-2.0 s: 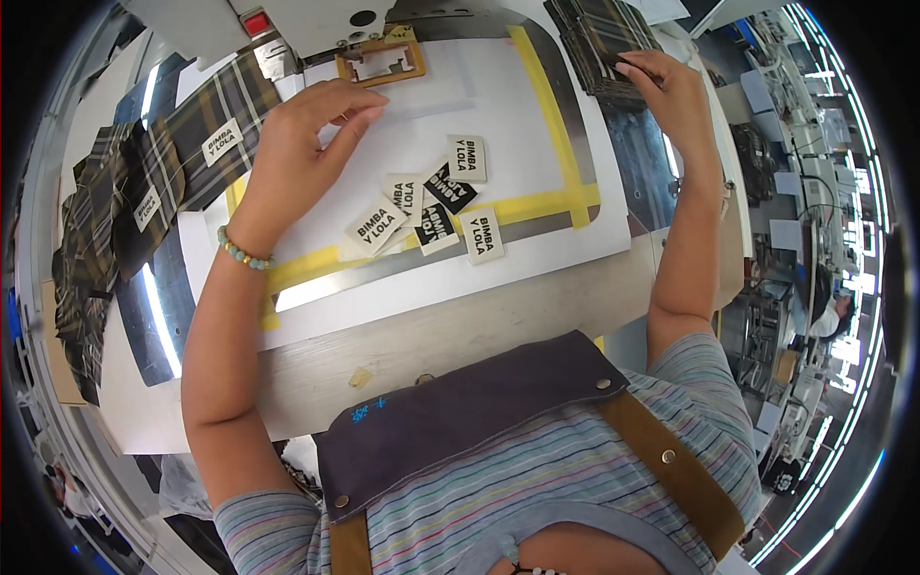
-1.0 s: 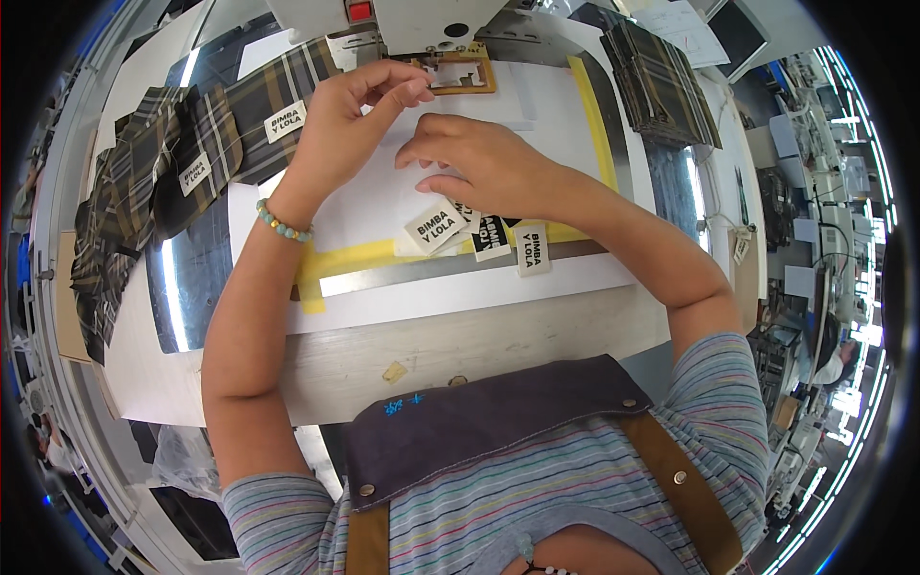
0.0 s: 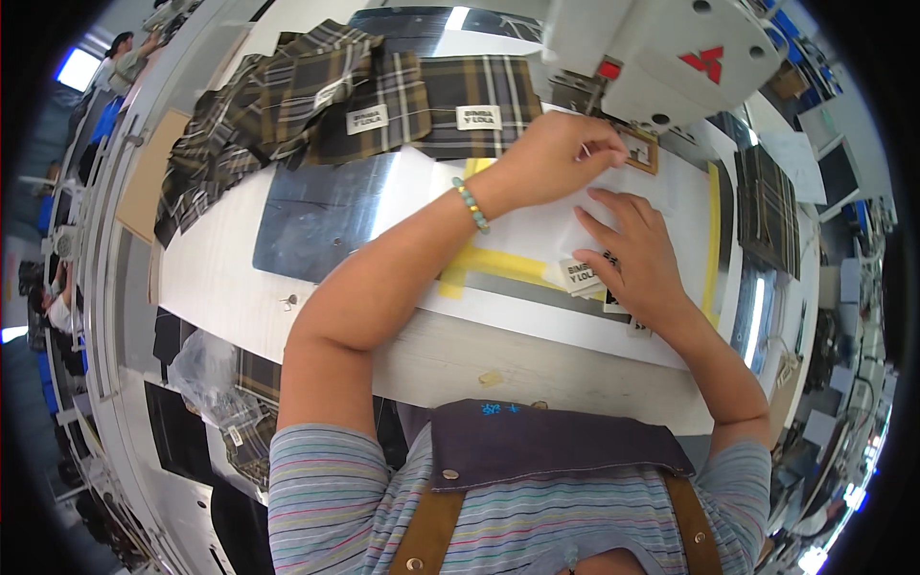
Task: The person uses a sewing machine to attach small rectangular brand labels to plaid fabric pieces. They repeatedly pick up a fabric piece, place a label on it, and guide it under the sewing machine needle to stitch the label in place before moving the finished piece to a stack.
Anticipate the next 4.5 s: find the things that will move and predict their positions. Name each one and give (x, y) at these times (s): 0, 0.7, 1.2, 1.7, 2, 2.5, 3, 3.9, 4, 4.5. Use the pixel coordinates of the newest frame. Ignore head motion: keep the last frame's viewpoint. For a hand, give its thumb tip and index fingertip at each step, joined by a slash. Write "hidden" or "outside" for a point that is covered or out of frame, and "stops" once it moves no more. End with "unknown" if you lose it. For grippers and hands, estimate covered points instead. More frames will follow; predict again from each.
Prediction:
translucent white backing sheet: hidden (633, 179) (620, 191) (621, 156) (621, 151) stops
left hand: (616, 160)/(618, 157) (622, 159)/(625, 165) (601, 184)/(598, 176) (602, 228)/(626, 191) (598, 229)/(618, 182) (606, 235)/(621, 178) (617, 244)/(613, 169) (598, 227)/(597, 155) (588, 223)/(585, 151) (491, 154)/(494, 102)
right hand: (583, 255)/(582, 214) (630, 192)/(633, 123) (639, 197)/(634, 195) (643, 161)/(640, 155) (644, 198)/(642, 174) (613, 213)/(620, 173) (612, 211)/(620, 171) (767, 245)/(770, 230) (768, 245)/(770, 235) (807, 210)/(805, 208)

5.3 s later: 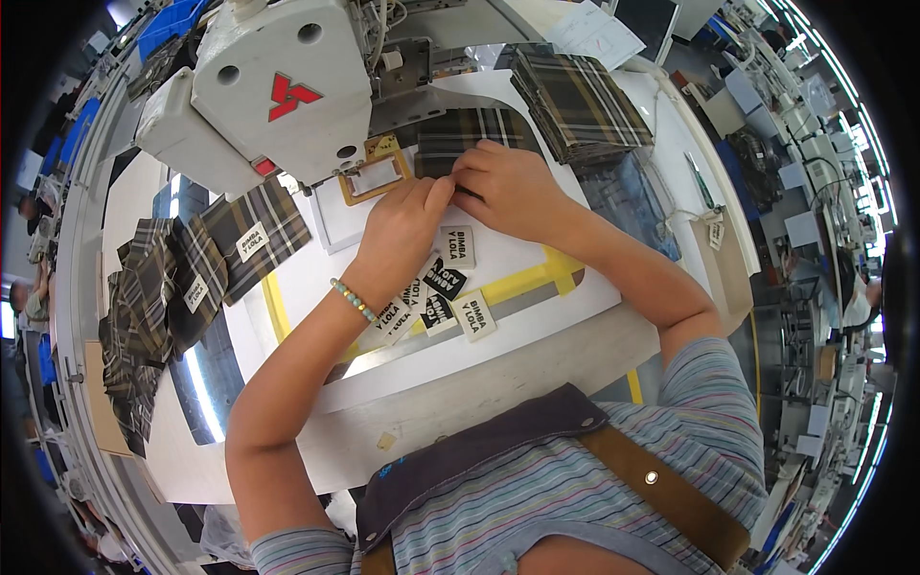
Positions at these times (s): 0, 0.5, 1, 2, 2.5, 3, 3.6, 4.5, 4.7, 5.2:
dark plaid fabric piece: (471, 138) (435, 156) (391, 174) (380, 190) stops
white BIMBA Y LOLA label: (457, 246) (457, 246) (457, 246) (457, 246) (457, 246) (457, 246) (457, 246) (416, 272) (414, 263) (400, 236)
left hand: (436, 208)/(441, 192) (395, 232)/(407, 214) (347, 246)/(355, 226) (337, 275)/(338, 242) (340, 278)/(340, 247) (339, 280)/(338, 249) (333, 277)/(332, 250) (374, 260)/(387, 241) (414, 260)/(421, 244) (405, 246)/(400, 233)
right hand: (463, 200)/(465, 187) (485, 190)/(478, 185) (456, 206)/(445, 194) (460, 228)/(441, 190) (469, 224)/(447, 195) (465, 233)/(451, 197) (589, 136)/(588, 117) (468, 273)/(449, 267) (456, 262)/(436, 252) (424, 231)/(419, 224)

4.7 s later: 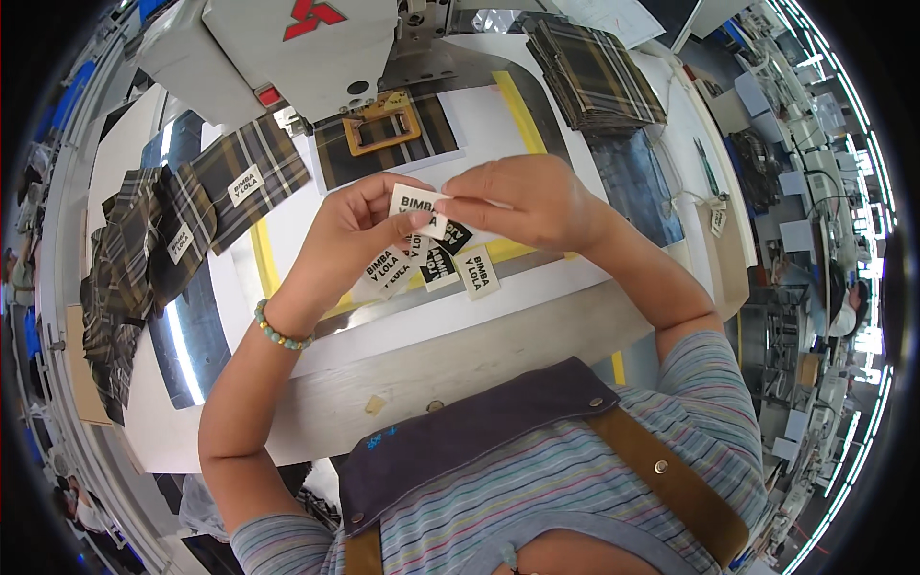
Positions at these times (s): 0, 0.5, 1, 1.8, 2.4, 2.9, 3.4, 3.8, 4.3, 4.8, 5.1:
white BIMBA Y LOLA label: (418, 211) (404, 185) (404, 145) (382, 129) (383, 127) (382, 127) (383, 128) (382, 127) (378, 130) stops
left hand: (418, 208)/(426, 194) (408, 195)/(402, 182) (377, 177)/(373, 158) (384, 193)/(381, 141) (387, 197)/(381, 138) unknown
right hand: (463, 213)/(443, 200) (430, 180)/(424, 173) (424, 136)/(423, 135) (401, 120)/(398, 117) (408, 132)/(416, 132) (416, 131)/(415, 122) (424, 141)/(409, 133) (432, 143)/(416, 134) (416, 147)/(391, 135) (396, 162)/(369, 140) (396, 152)/(377, 144)

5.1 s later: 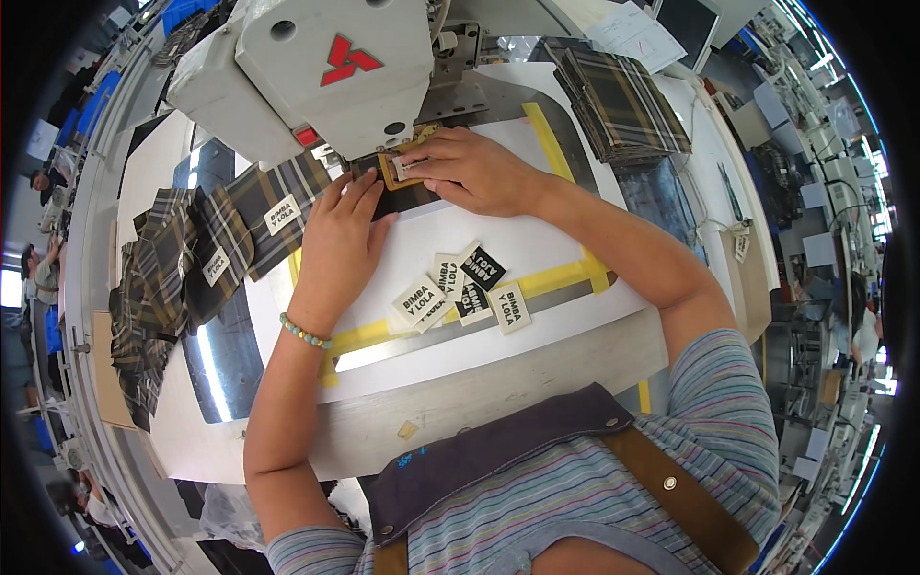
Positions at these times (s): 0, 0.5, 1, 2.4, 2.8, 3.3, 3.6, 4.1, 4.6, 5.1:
left hand: (388, 219)/(378, 181) (384, 224)/(376, 183) (383, 229)/(376, 185) (384, 219)/(398, 183) (396, 212)/(403, 175) (395, 211)/(402, 175) (396, 205)/(401, 168) (343, 204)/(338, 175) (355, 208)/(337, 183) (369, 198)/(356, 199)
right hand: (430, 186)/(411, 177) (428, 188)/(409, 176) (430, 188)/(412, 178) (512, 125)/(507, 117) (517, 124)/(511, 118) (519, 124)/(509, 116) (523, 130)/(512, 121) (489, 173)/(472, 158) (476, 197)/(466, 172) (466, 193)/(467, 186)

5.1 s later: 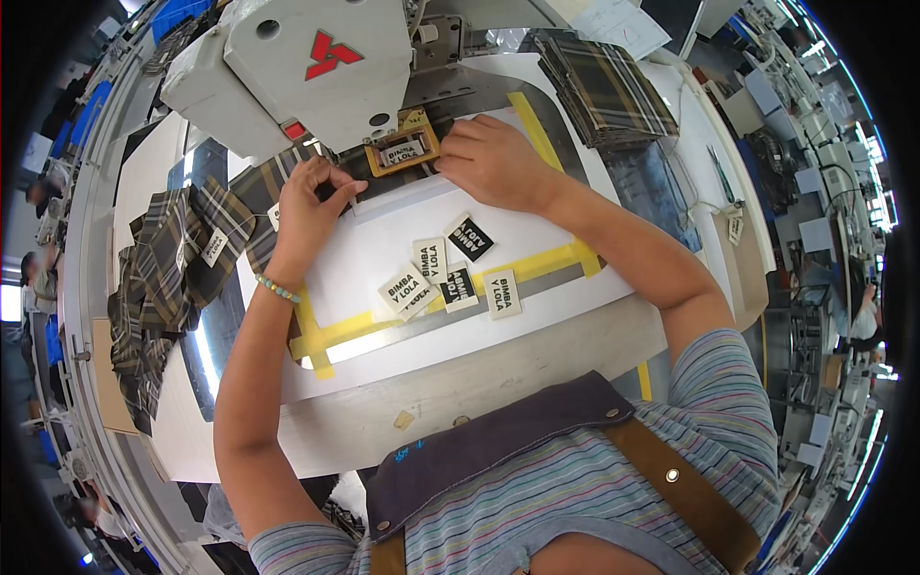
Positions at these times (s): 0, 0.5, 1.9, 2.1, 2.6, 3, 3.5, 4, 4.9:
dark plaid fabric piece: (385, 161) (253, 215) (259, 221) stops
white BIMBA Y LOLA label: (401, 152) (259, 230) (263, 222) stops
translucent white backing sheet: hidden hidden hidden hidden (431, 235) (415, 240) (394, 199) (425, 164) (404, 154)
left hand: (356, 192)/(343, 193) (234, 264)/(223, 268) (336, 191)/(332, 180) (336, 192)/(332, 182) (346, 194)/(342, 185) (371, 204)/(373, 188) (393, 209)/(390, 207) (408, 230)/(408, 194) (415, 242)/(403, 183)
right hand: (448, 183)/(449, 175) (478, 185)/(476, 175) (456, 262)/(448, 245) (437, 237)/(436, 228) (435, 237)/(432, 233) (426, 227)/(419, 218) (422, 182)/(419, 183) (449, 158)/(457, 154) (436, 214)/(424, 171)

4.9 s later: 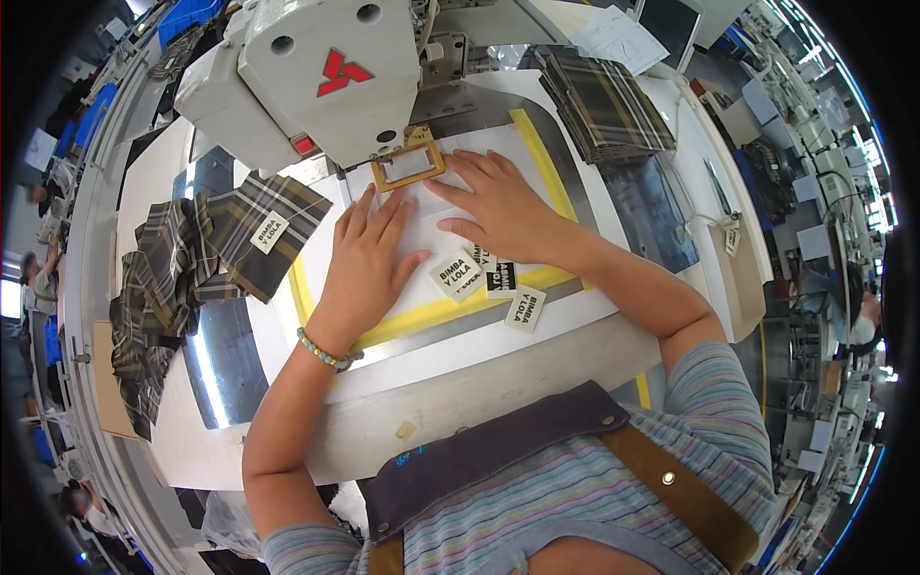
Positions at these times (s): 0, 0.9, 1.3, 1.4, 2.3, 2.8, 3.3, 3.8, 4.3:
dark plaid fabric piece: (611, 105) (611, 105) (600, 96) (597, 95) (519, 154) (452, 151) (408, 169) (409, 176) (409, 176)
left hand: (421, 257)/(410, 198) (416, 253)/(402, 197) (382, 249)/(384, 213) (383, 250)/(387, 217) (456, 205)/(462, 193) (408, 228)/(416, 212) (359, 252)/(367, 216) (359, 265)/(363, 228) (365, 267)/(370, 229)
right hand: (442, 229)/(431, 185) (548, 148)/(544, 123) (611, 132)/(607, 125) (613, 126)/(610, 123) (515, 212)/(515, 206) (509, 186)/(504, 184) (488, 204)/(478, 174) (487, 205)/(473, 172) (489, 220)/(476, 186)

